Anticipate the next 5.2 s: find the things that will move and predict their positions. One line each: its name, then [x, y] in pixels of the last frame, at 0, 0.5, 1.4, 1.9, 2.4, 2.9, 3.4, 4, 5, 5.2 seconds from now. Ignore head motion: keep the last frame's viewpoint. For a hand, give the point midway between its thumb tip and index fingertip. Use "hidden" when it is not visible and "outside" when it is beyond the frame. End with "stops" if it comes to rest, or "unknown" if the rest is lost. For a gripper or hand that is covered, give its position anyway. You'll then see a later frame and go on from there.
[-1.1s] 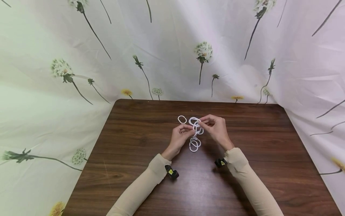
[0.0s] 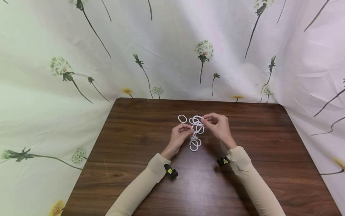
white plastic ring: [197, 119] [200, 121] [198, 124] [197, 124] [197, 123] [196, 124] [192, 124] stops
left hand: [186, 129] [186, 130] [188, 129] [186, 124] [187, 124] [185, 124] [181, 124] stops
right hand: [195, 119] [196, 119] [195, 122] [193, 122] [192, 122] [195, 120] [197, 121] [194, 127] [193, 130] [194, 130]

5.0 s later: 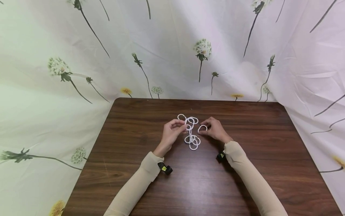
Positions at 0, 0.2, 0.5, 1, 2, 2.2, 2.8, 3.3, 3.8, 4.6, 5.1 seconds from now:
white plastic ring: [203, 130] [203, 130] [202, 133] [204, 134] [207, 126] [206, 124] [202, 122] [201, 121] stops
left hand: [179, 124] [179, 124] [179, 125] [179, 125] [179, 124] [179, 125] [180, 125] [181, 126] [182, 126] [183, 128] [185, 129]
right hand: [192, 129] [193, 129] [194, 129] [198, 130] [203, 125] [203, 123] [199, 121] [197, 120] stops

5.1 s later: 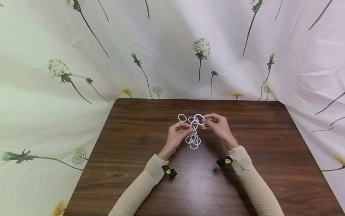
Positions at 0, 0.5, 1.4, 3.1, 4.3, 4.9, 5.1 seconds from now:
white plastic link chain: [194, 138] [194, 138] [194, 138] [193, 137] [200, 142] [202, 142] [200, 142]
white plastic ring: [194, 124] [195, 126] [196, 127] [194, 128] [202, 131] [205, 135] [197, 133]
white plastic ring: [199, 119] [199, 119] [197, 118] [194, 119] [205, 122] [207, 126] [199, 124]
left hand: [185, 128] [185, 128] [186, 130] [184, 122] [193, 127] [194, 130] [187, 128]

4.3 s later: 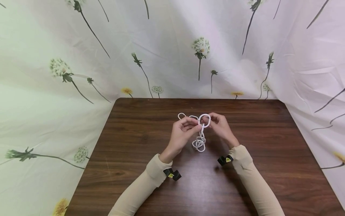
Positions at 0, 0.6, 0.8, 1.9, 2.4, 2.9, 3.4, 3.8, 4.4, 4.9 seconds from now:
white plastic link chain: [200, 140] [202, 140] [199, 140] [179, 138] stops
white plastic ring: [202, 129] [204, 133] [197, 131] [174, 128] [171, 128] [171, 127] stops
white plastic ring: [204, 121] [206, 125] [199, 123] [173, 119] [170, 119] [171, 118] stops
left hand: [192, 125] [193, 129] [187, 127] [163, 123] [160, 122] [160, 121] [162, 120] stops
right hand: [196, 119] [197, 120] [197, 119] [195, 117] [192, 117] [188, 117] [188, 118] [189, 118] [189, 116] [186, 114]

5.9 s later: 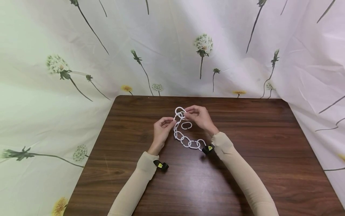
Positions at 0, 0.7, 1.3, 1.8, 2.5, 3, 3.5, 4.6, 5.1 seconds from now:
left hand: [168, 120] [169, 121] [168, 120] [168, 120] [170, 119] [169, 121] [167, 119] [165, 115] [164, 114]

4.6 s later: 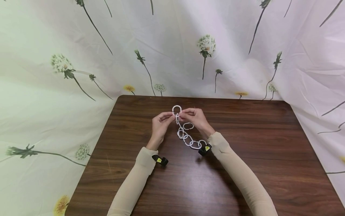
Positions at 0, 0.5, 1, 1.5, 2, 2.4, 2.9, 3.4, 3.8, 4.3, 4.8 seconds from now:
white plastic ring: [177, 119] [177, 119] [175, 119] [172, 119] stops
white plastic ring: [177, 110] [176, 110] [173, 110] [170, 110] stops
white plastic ring: [188, 126] [188, 126] [188, 126] [188, 126] [189, 126] [190, 127] [192, 128] [190, 125] [190, 119] [187, 113] [183, 108]
right hand: [173, 114] [177, 114] [183, 117] [183, 121] [184, 122] [185, 122] [186, 124] [186, 123] [186, 119] [183, 113] [180, 108]

